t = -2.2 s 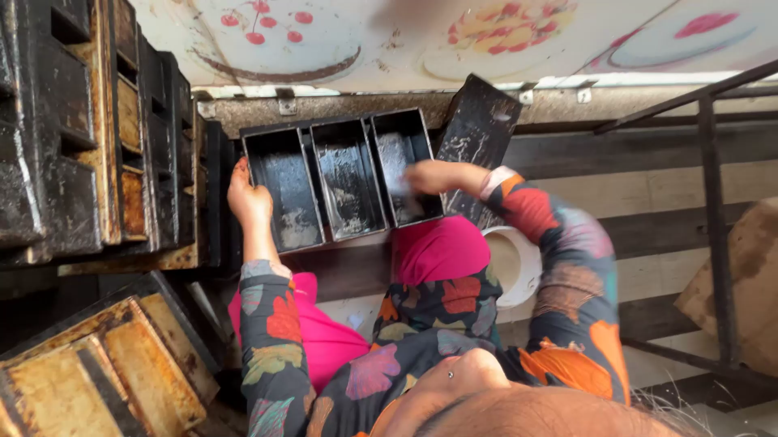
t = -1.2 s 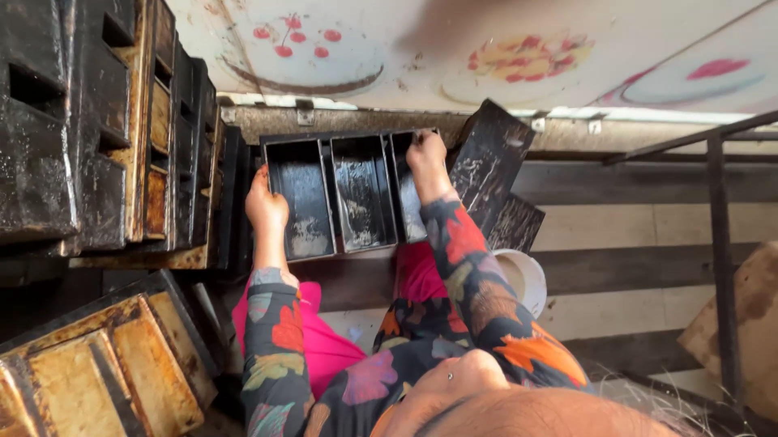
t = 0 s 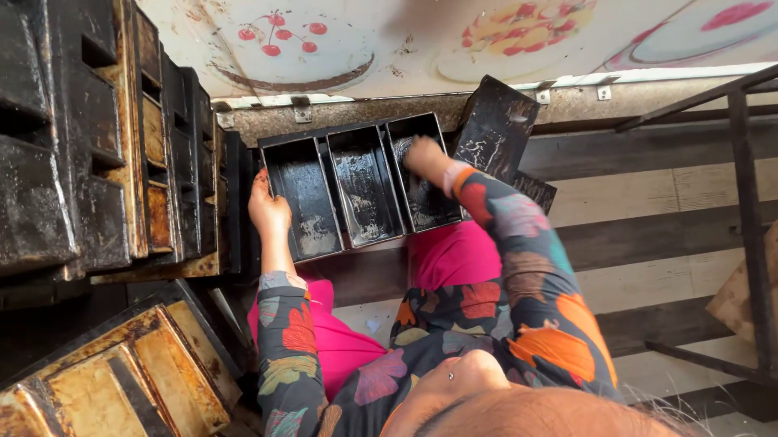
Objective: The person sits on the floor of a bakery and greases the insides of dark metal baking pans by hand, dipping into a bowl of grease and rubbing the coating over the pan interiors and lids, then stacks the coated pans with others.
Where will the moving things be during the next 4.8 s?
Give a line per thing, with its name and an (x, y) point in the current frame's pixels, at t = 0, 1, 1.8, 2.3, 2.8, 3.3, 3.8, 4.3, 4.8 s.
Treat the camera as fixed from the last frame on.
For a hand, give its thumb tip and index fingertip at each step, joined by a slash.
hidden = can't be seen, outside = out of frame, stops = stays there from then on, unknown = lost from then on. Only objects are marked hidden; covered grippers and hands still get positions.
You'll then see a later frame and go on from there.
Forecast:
dark three-compartment loaf pan: (362, 187) (363, 162) (358, 163) (350, 165) (348, 163) (344, 157) (342, 175) (351, 172) (341, 169)
small greasy rag: (408, 152) (443, 161) (492, 262) (494, 264) (497, 266) (501, 259) (506, 253) hidden hidden
left hand: (275, 197)/(264, 168) (300, 194)/(280, 177) (294, 206)/(281, 196) (283, 209)/(269, 200) (283, 206)/(266, 202) (283, 203)/(264, 200) (268, 195)/(246, 181) (259, 196)/(254, 183) (251, 194)/(250, 180)
right hand: (418, 169)/(419, 162) (445, 157)/(437, 157) (485, 262)/(484, 263) (479, 246)/(476, 256) (507, 242)/(501, 242) (508, 252)/(503, 249) (507, 237)/(504, 233) (301, 213)/(294, 208) (373, 230)/(376, 228)

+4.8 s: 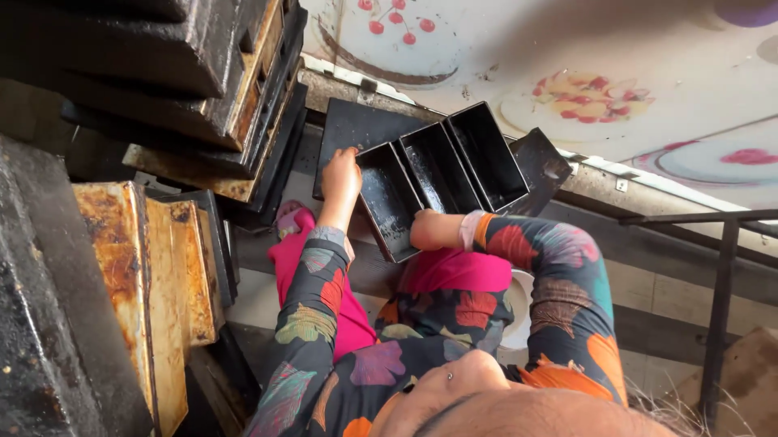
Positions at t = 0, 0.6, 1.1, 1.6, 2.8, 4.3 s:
dark three-compartment loaf pan: (440, 177) (441, 173) (445, 169) (446, 173) (457, 175) (448, 177)
right hand: (428, 243)/(429, 242) (404, 251)/(397, 255) (423, 242)/(422, 240) (397, 214)/(396, 208) (365, 175)/(358, 171) (384, 221)/(380, 216)

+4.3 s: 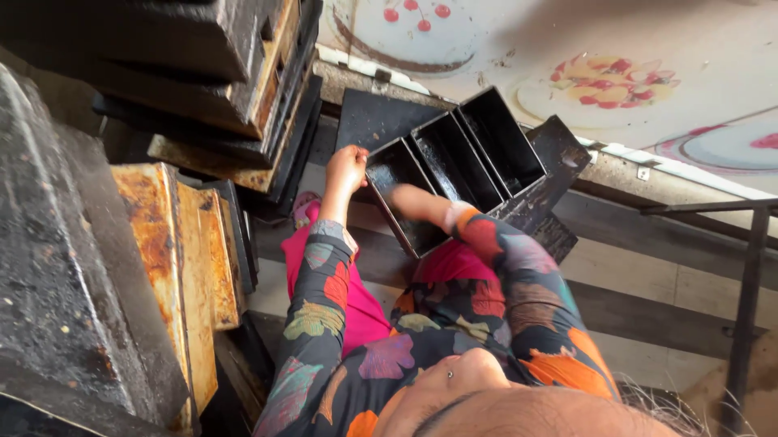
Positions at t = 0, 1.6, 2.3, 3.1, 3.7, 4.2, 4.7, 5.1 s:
dark three-compartment loaf pan: (453, 168) (456, 166) (518, 110) stops
dark metal pan lid with pale flecks: hidden hidden outside (342, 216) (434, 167) (422, 156) (433, 160) (419, 146)
small greasy rag: hidden (423, 207) (460, 181) (506, 149) (566, 165) hidden hidden hidden
left hand: (365, 154)/(366, 154) (367, 156)/(363, 146) (234, 412)/(211, 422) (54, 316)/outside (385, 208)/(389, 208) (351, 194)/(346, 184) (357, 192)/(354, 186) (358, 187)/(358, 185)
right hand: (391, 212)/(387, 208) (417, 203)/(410, 196) (423, 212)/(416, 204) (507, 139)/(508, 127) (571, 160)/(573, 144) (371, 204)/(364, 189) (403, 145)/(398, 127) (466, 122)/(469, 97)

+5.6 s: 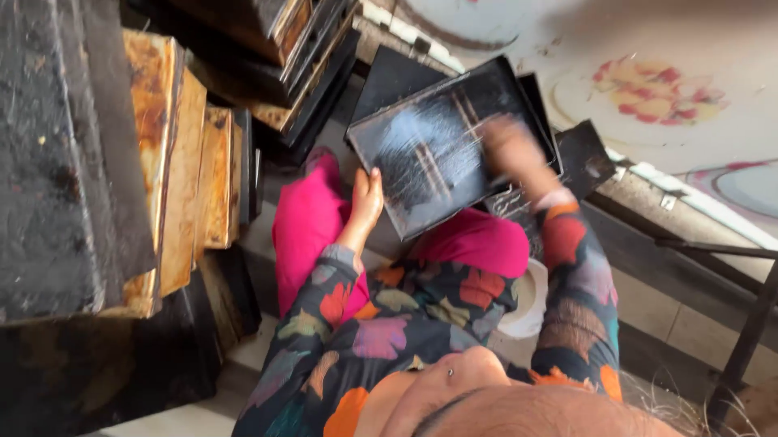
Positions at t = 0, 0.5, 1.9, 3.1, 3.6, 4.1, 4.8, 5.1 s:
dark metal pan lid with pale flecks: (444, 148) (452, 137) (478, 113) (489, 158) (483, 155) (484, 161) (469, 172) (468, 174)
small greasy rag: hidden hidden (529, 293) (514, 319) hidden hidden hidden hidden
left hand: (376, 169)/(374, 170) (380, 168)/(375, 168) (415, 146)/(404, 120) (428, 184)/(449, 183) (401, 184)/(425, 171) (474, 187)/(479, 154) (409, 189)/(390, 178) (404, 200)/(386, 183)
right hand: (483, 148)/(475, 135) (439, 202)/(423, 194) (518, 292)/(520, 283) (526, 287)/(530, 280) (553, 209)/(563, 199) (558, 191)/(564, 189) (552, 173)/(555, 173) (543, 164)/(548, 171)

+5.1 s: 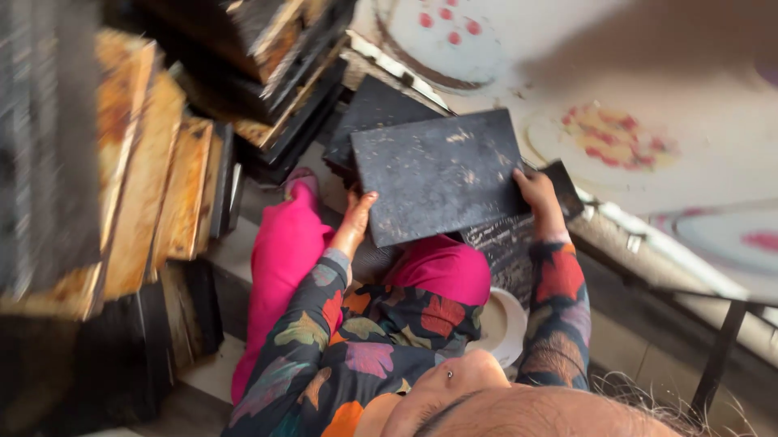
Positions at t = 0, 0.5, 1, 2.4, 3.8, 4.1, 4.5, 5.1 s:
dark metal pan lid with pale flecks: (440, 176) (446, 192) (342, 233) hidden hidden hidden hidden hidden
dark three-compartment loaf pan: hidden hidden hidden (369, 172) hidden (390, 85) (437, 98) (430, 111)
dark metal pan lid with rusty stripes inside: (377, 112) (377, 112) (377, 112) (377, 112) (410, 127) (419, 112) (443, 139) (429, 152)
left hand: (374, 195)/(359, 179) (353, 228)/(337, 195) (221, 299)/(223, 263) (292, 175)/(292, 157) (344, 107)/(330, 105) (371, 96)/(349, 80) (407, 143)/(406, 113) (486, 113)/(487, 94)
right hand: (513, 172)/(519, 181) (533, 188)/(536, 193) (460, 216)/(465, 220) (450, 196)/(455, 189) (483, 202)/(479, 185) (487, 201)/(483, 183) (490, 191)/(488, 178) (516, 136)/(515, 129)

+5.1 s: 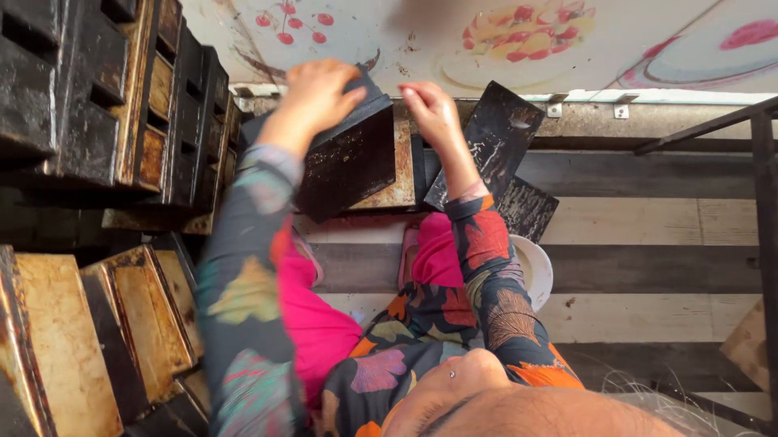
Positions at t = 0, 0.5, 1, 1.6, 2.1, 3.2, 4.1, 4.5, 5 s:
small greasy rag: hidden hidden hidden hidden hidden hidden (494, 262) (470, 271) (499, 266)
dark three-compartment loaf pan: (319, 127) (298, 130) (306, 131) (303, 129) (324, 139) (340, 165) (339, 154) stops
dark metal pan lid with rusty stripes inside: (346, 160) (363, 160) (363, 157) (367, 168) (360, 218) (508, 133) (492, 155) stops
left hand: (361, 98)/(352, 81) (374, 78)/(372, 75) (379, 81)/(375, 80) (369, 71)/(366, 70) (317, 109)/(335, 77) (292, 178)/(265, 162) (293, 179)/(275, 162) stops
right hand: (405, 97)/(402, 90) (387, 97)/(389, 102) (394, 110)/(395, 110) (398, 145)/(403, 143) (407, 194)/(422, 185) (500, 190)/(519, 187) (493, 260)/(497, 252) (469, 274)/(467, 268) (511, 256)/(502, 248)

